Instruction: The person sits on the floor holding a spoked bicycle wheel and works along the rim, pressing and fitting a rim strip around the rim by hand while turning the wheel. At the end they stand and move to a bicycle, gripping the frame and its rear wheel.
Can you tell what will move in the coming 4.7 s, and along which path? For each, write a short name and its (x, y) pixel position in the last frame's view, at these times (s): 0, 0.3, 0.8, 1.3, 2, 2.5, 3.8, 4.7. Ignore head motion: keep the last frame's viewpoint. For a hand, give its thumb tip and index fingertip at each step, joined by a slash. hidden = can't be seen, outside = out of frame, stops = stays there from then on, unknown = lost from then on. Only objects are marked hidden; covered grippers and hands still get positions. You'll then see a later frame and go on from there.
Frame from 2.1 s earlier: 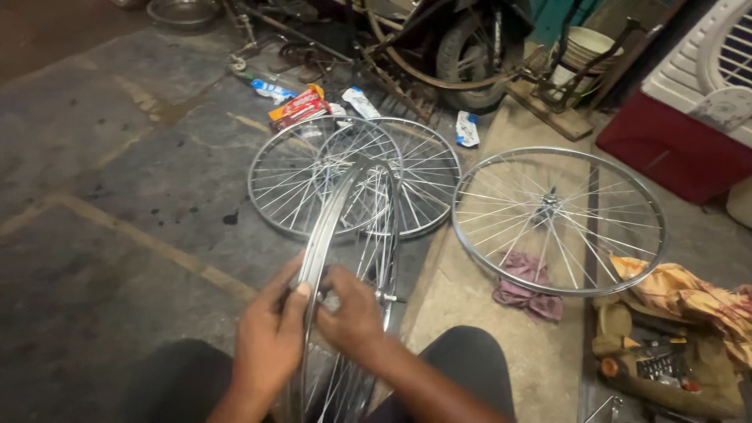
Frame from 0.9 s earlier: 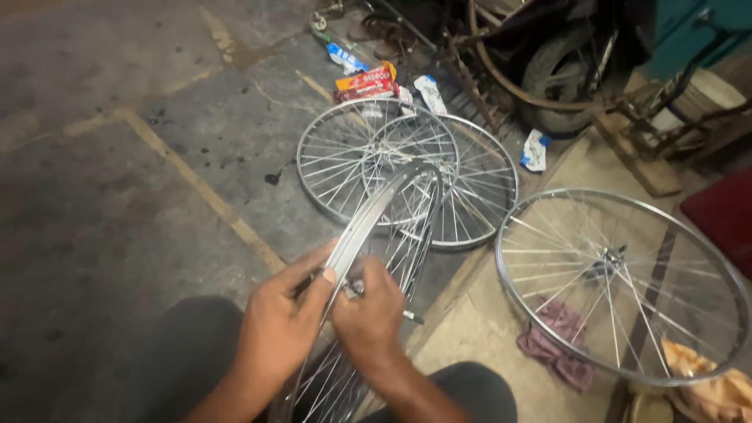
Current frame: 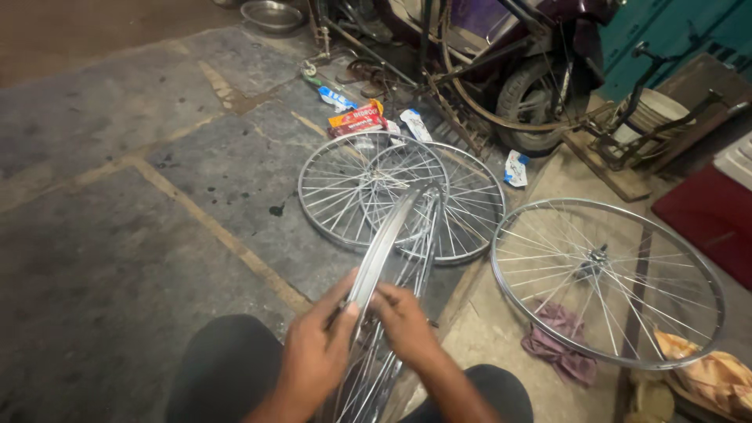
silver spoked bicycle wheel: (385, 305) (377, 314) (396, 304) (388, 310) (383, 319) (386, 316) (370, 323) (363, 317)
small metal spoke wrench: (365, 301) (363, 302) (372, 305) (382, 307) (386, 299) hidden hidden hidden
left hand: (353, 304)/(353, 272) (360, 282)/(363, 250) (378, 288)/(380, 255) (363, 292)/(364, 262) (346, 324)/(345, 289) (364, 294)/(364, 264) (343, 302)/(348, 271) (336, 295)/(342, 269)
right hand: (368, 299)/(355, 294) (362, 306)/(369, 285) (381, 307)/(390, 289) (364, 321)/(354, 289) (377, 295)/(381, 281) (375, 287)/(360, 282) (345, 306)/(347, 288) (350, 315)/(356, 304)

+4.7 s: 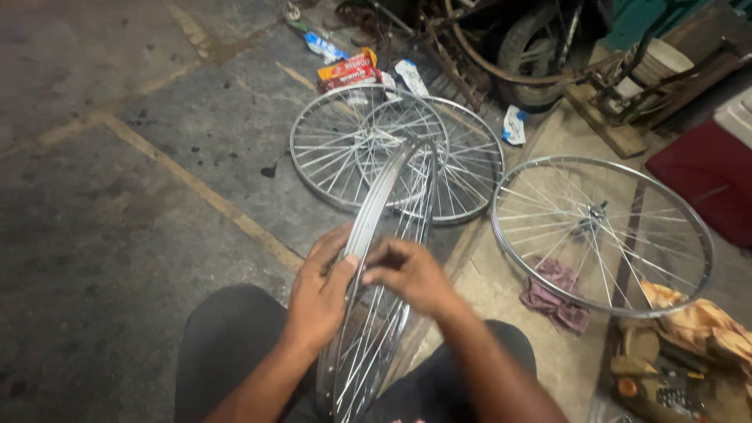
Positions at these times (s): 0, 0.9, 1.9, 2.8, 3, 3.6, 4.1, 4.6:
left hand: (350, 258)/(354, 232) (357, 261)/(355, 233) (341, 244)/(340, 217) (340, 247)/(340, 222) (345, 245)/(343, 219) (343, 250)/(339, 225) stops
right hand: (361, 277)/(367, 266) (384, 268)/(377, 257) (355, 259)/(360, 240) (348, 277)/(361, 256) (359, 275)/(364, 264) (361, 283)/(374, 272) (344, 280)/(333, 277) (331, 292)/(346, 291)

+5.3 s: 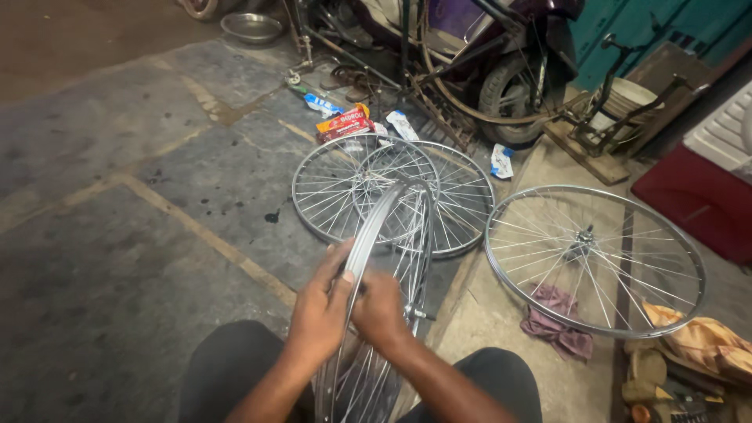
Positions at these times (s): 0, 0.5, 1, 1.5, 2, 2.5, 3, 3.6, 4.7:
small metal spoke wrench: hidden hidden (380, 268) (367, 283) (353, 298) (359, 295) (364, 292) (376, 288) (370, 298)
left hand: (347, 276)/(348, 244) (349, 284)/(349, 253) (347, 300)/(344, 265) (346, 280)/(347, 250) (337, 279)/(337, 250) (348, 283)/(347, 254) (343, 285)/(344, 257) (338, 327)/(335, 291) (348, 283)/(347, 258)
right hand: (343, 282)/(342, 273) (352, 281)/(361, 257) (383, 276)/(389, 262) (360, 284)/(350, 282) (344, 307)/(354, 283) (343, 290)/(346, 282) (357, 293)/(367, 281) (381, 295)/(386, 283) (356, 292)/(363, 275)

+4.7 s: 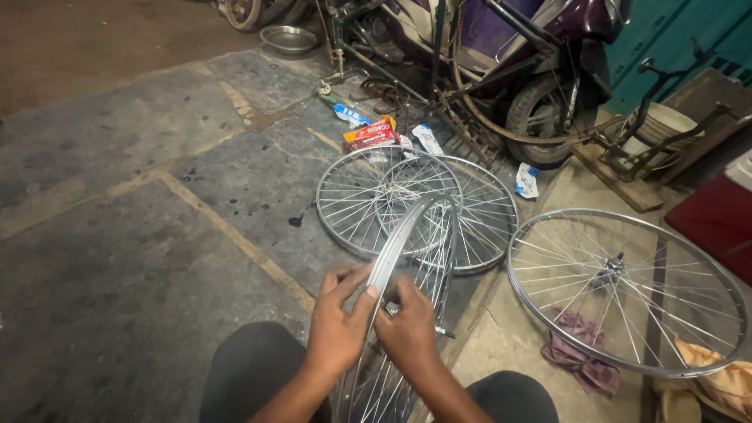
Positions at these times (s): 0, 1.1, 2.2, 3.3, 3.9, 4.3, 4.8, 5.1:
small metal spoke wrench: (391, 308) (395, 303) (376, 323) hidden (379, 287) (386, 282) (396, 275) (384, 309)
left hand: (371, 291)/(372, 266) (371, 292)/(376, 268) (367, 290)/(372, 269) (371, 281)/(371, 262) (368, 277)/(371, 258) (368, 276)/(370, 257) (360, 303)/(361, 273) (362, 302)/(362, 272)
right hand: (377, 300)/(386, 285) (383, 293)/(390, 281) (382, 326)/(381, 315) (381, 292)/(393, 278) (373, 280)/(377, 270) (375, 289)/(383, 267) (399, 283)/(402, 269) (382, 316)/(378, 301)

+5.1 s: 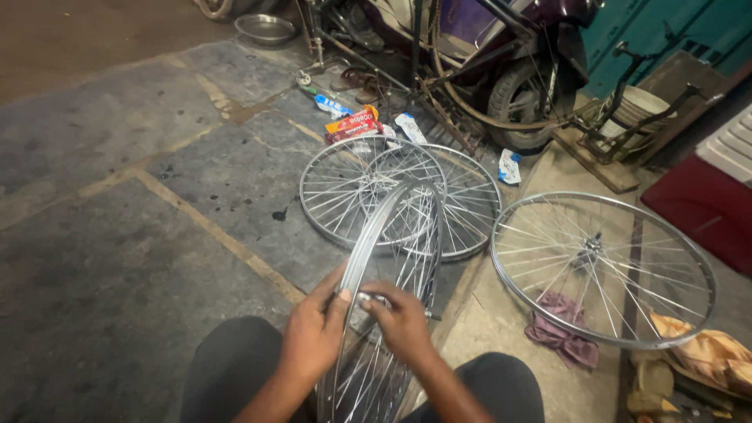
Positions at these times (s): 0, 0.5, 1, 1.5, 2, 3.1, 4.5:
small metal spoke wrench: (369, 298) hidden hidden hidden (357, 305) hidden (381, 270)
left hand: (346, 292)/(345, 263) (355, 266)/(356, 244) (351, 266)/(350, 246) (347, 266)/(345, 247) (350, 265)/(347, 247) (348, 269)/(355, 257) (352, 273)/(357, 253)
right hand: (367, 305)/(363, 291) (371, 265)/(359, 256) (358, 279)/(369, 271) (357, 284)/(360, 279) (362, 308)/(356, 298) (346, 313)/(358, 308) (375, 285)/(388, 276)

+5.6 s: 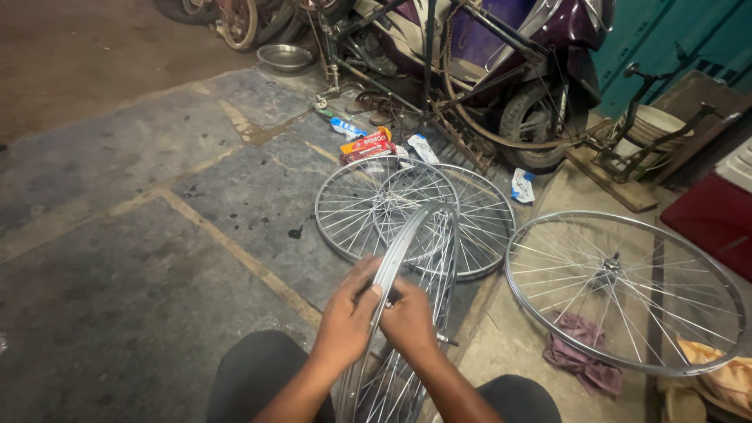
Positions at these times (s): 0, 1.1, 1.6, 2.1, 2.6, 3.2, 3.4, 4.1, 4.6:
small metal spoke wrench: hidden hidden hidden hidden hidden (387, 328) (386, 320) (372, 310) (372, 306)
left hand: (375, 289)/(379, 261) (368, 293)/(370, 266) (367, 291)/(370, 268) (371, 292)/(374, 267) (370, 292)/(373, 266) (361, 328)/(363, 298) (369, 319)/(369, 291) (355, 297)/(356, 275) (354, 298)/(356, 275)
right hand: (372, 293)/(372, 277) (376, 313)/(373, 284) (373, 303)/(384, 283) (369, 299)/(367, 280) (381, 297)/(387, 279) (388, 336)/(391, 319) (386, 316)/(380, 310) (366, 313)/(366, 290) (367, 310)/(377, 297)

